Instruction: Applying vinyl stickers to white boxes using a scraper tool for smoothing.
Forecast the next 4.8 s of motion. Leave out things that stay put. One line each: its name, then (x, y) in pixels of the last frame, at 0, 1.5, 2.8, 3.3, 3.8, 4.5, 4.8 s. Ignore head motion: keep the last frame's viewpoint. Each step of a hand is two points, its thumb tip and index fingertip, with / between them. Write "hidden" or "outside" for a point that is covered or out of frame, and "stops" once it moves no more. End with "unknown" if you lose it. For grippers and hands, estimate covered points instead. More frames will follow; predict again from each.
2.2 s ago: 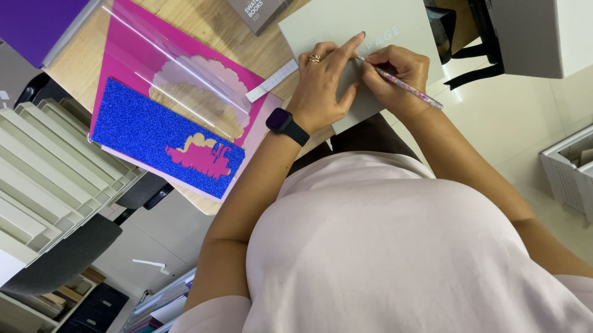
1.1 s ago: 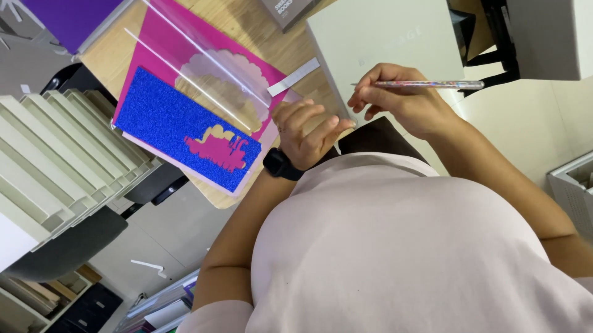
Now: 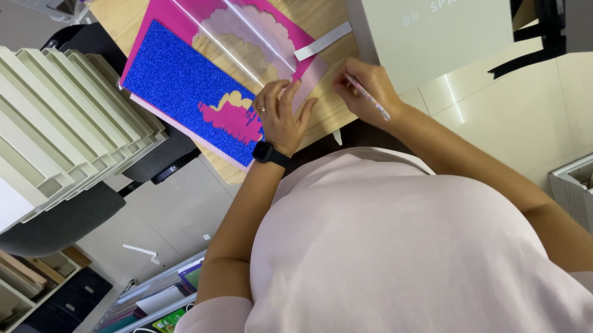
floral weeding pen: (367, 96) (353, 114) (352, 102) (326, 44) stops
silver vinyl strip: (323, 41) (320, 109) (323, 102) (327, 104) hidden hidden hidden
clear transfer tape piece: hidden hidden hidden hidden hidden (491, 88) (522, 52)
small round silver sticker: hidden hidden (302, 88) (309, 81) (404, 0) (455, 22) (474, 25)
left hand: (316, 94)/(297, 84) (309, 116)/(310, 86) (314, 110)/(300, 87) (313, 95)/(307, 80) (409, 58)/outside (436, 43)/(451, 21) (453, 52)/(470, 23)
right hand: (336, 86)/(339, 87) (329, 102)/(326, 105) (332, 85)/(328, 86) (331, 88)/(342, 74) (458, 93)/(458, 85) (499, 99)/(499, 100) (518, 36)/(522, 31)

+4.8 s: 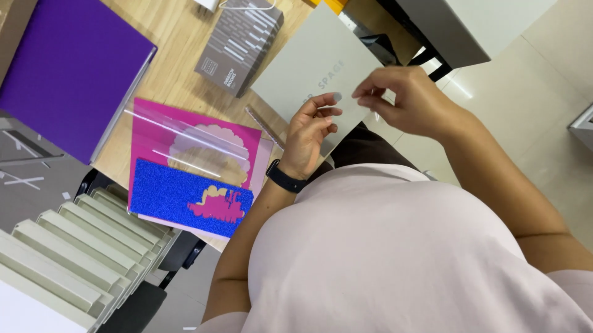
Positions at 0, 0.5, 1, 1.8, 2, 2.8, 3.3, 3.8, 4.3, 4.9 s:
clear transfer tape piece: (369, 111) (333, 106) (319, 110) (345, 99) (345, 91) (325, 83) stops
small round silver sticker: (337, 96) (321, 104) (318, 109) (323, 100) (324, 96) (313, 90) stops
left hand: (331, 120)/(335, 94) (319, 124)/(322, 107) (313, 110)/(315, 111) (322, 105)/(316, 92) (322, 101)/(322, 94) (303, 89)/(306, 88) (307, 88)/(302, 91) stops
right hand: (360, 102)/(360, 99) (328, 101)/(322, 98) (330, 119)/(321, 81) (364, 100)/(368, 81) (369, 88)/(373, 79) (339, 70)/(349, 53) (336, 70)/(348, 51) stops

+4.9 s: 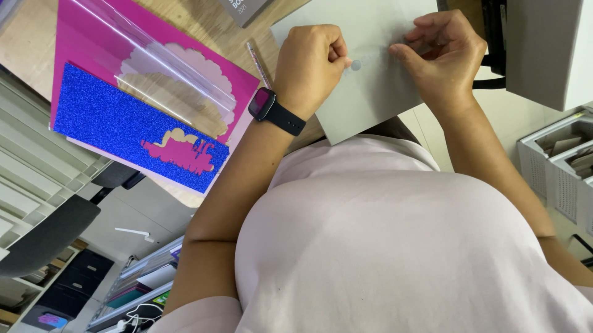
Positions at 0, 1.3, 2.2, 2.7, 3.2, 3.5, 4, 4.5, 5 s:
clear transfer tape piece: (371, 59) (372, 59) (374, 57) (375, 70) (375, 83) (372, 85) (372, 86) (365, 90) (398, 139)
left hand: (348, 62)/(340, 64) (347, 62)/(340, 63) (357, 62)/(338, 61) (350, 64)/(339, 54) (358, 58)/(337, 48) (349, 56)/(338, 48) (328, 53)/(329, 38) (335, 50)/(330, 41) (365, 70)/(337, 56)
right hand: (390, 46)/(418, 25) (390, 46)/(418, 26) (391, 46)/(417, 25) (392, 76)/(394, 70) (393, 95)/(376, 100) (384, 103)/(374, 107) (382, 107)/(375, 111) (378, 118)/(376, 121) (417, 146)/(428, 150)

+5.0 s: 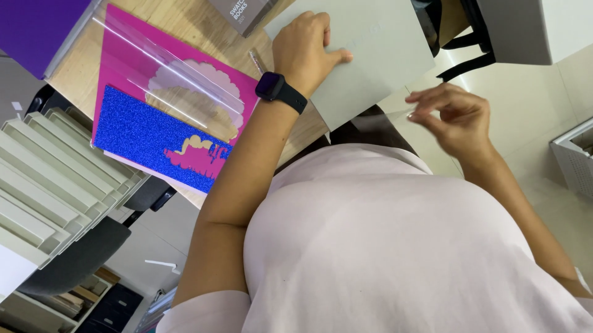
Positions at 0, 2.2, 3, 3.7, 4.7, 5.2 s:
floral weeding pen: (256, 63) (256, 63) (298, 43) (322, 56) (409, 60) (403, 60)
left hand: (352, 60)/(322, 48) (274, 140)/(265, 145) (298, 72)/(292, 71) (319, 88)/(314, 83) (350, 70)/(334, 61) (350, 70)/(334, 63)
right hand: (407, 117)/(418, 118) outside (350, 101)/(338, 65) (374, 87)/(364, 56) (355, 64)/(362, 63) (357, 61)/(362, 63)

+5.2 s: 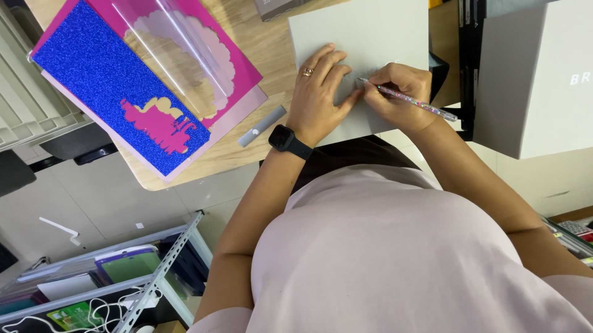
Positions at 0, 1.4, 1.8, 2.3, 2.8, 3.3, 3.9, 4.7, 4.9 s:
left hand: (361, 87)/(349, 73) (360, 85)/(352, 78) (360, 84)/(353, 77) (352, 78)/(351, 78) (356, 90)/(348, 78) stops

